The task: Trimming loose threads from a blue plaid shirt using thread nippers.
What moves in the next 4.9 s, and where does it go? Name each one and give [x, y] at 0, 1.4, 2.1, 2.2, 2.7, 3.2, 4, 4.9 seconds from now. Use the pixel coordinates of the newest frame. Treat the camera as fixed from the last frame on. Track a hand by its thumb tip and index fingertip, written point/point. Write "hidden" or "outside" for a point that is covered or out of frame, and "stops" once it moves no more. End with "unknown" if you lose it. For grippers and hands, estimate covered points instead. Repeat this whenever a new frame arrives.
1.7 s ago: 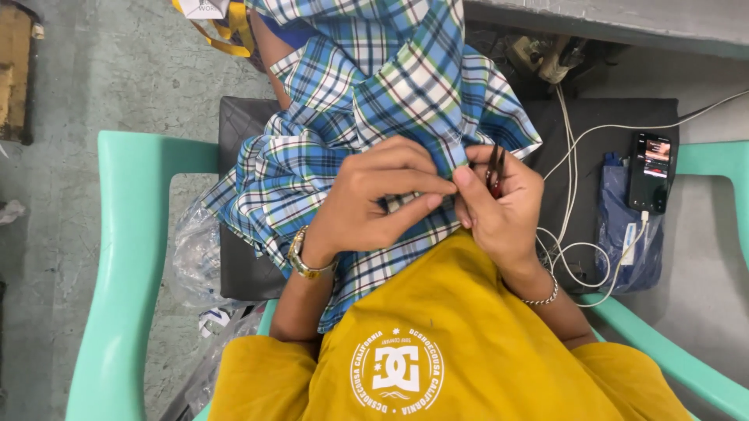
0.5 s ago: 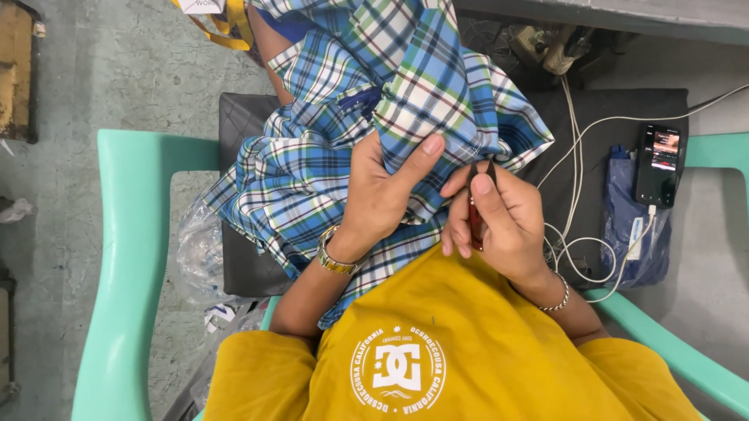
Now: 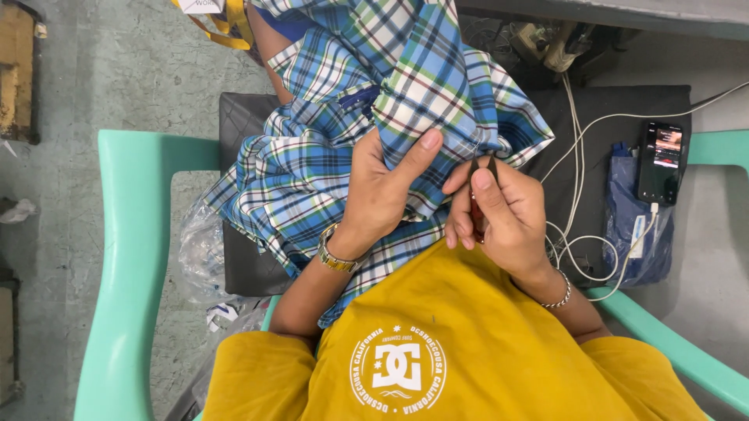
red-handled thread nippers: [480, 194] [517, 197] [537, 186] [518, 189] [496, 193] [498, 188] hidden hidden
left hand: [426, 134]/[436, 145] [448, 157]/[447, 144] [454, 165]/[450, 145] [449, 164]/[448, 146] [445, 165]/[443, 150] [441, 165]/[437, 151] [474, 167]/[473, 166] [481, 220]/[494, 119]
right hand: [481, 172]/[445, 187] [479, 175]/[475, 174] [506, 172]/[508, 165] [515, 186]/[498, 164] [467, 182]/[475, 185] [484, 182]/[479, 190] [510, 167]/[534, 135] [537, 161]/[520, 137]

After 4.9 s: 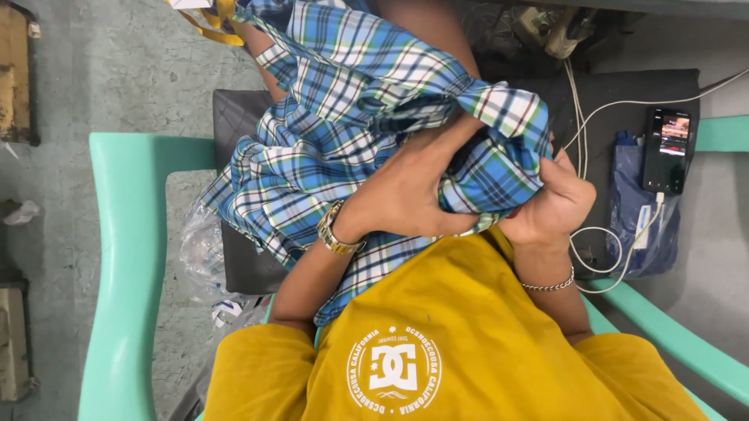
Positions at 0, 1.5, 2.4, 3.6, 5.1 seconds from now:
blue plaid shirt: [369, 134] [375, 130] [371, 133] [366, 137] [271, 177]
red-handled thread nippers: hidden [612, 154] [609, 156] [559, 148] hidden
left hand: [476, 218]/[489, 113] [455, 175]/[480, 165] [469, 194]/[474, 183] [480, 186]/[483, 148] [387, 114]/[383, 74]
right hand: [535, 154]/[517, 130] [573, 145]/[591, 152] [577, 151]/[587, 161] [530, 142]/[543, 150] [391, 100]/[382, 95]

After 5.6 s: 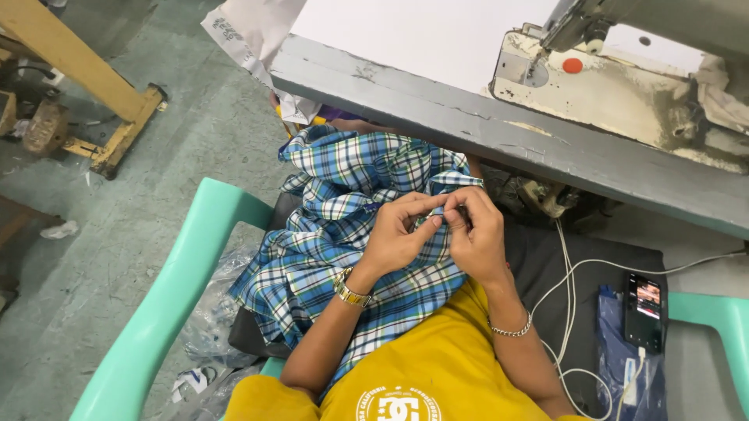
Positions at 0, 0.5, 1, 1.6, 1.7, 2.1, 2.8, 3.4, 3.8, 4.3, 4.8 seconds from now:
blue plaid shirt: [351, 234] [379, 221] [386, 215] [383, 217] [384, 217] [386, 216] [405, 214] [387, 220] [377, 229] stops
left hand: [441, 218]/[448, 192] [458, 236]/[470, 225] [455, 235]/[467, 222] [451, 236]/[464, 224] [452, 236]/[465, 224] [455, 223]/[461, 214] [489, 221]/[490, 204] [493, 227]/[493, 213] [484, 229]/[487, 215] [483, 221]/[482, 210] [468, 206]/[470, 197]
right hand: [449, 203]/[446, 210] [686, 268]/[674, 268] [618, 304]/[661, 319] [621, 301]/[659, 312] [621, 301]/[662, 311] [627, 300]/[673, 318] [513, 212]/[515, 201] [498, 221]/[493, 223] [501, 221]/[498, 227] [487, 217]/[486, 225] [495, 216]/[490, 236]

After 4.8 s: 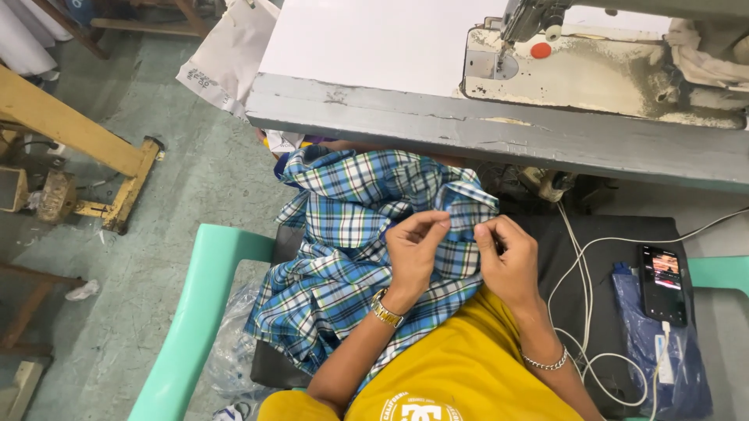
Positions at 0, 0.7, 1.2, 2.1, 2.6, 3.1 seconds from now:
red-handled thread nippers: hidden [532, 252] [505, 235] [496, 243] [504, 249] hidden
left hand: [450, 217]/[449, 208] [458, 205]/[451, 188] [465, 224]/[461, 208] [456, 228]/[456, 213] [458, 233]/[458, 218] [443, 227]/[454, 229]
right hand: [477, 223]/[477, 242] [557, 251]/[531, 233] [486, 229]/[499, 220] [473, 235]/[480, 229] [469, 239]/[480, 222] [526, 224]/[524, 240]

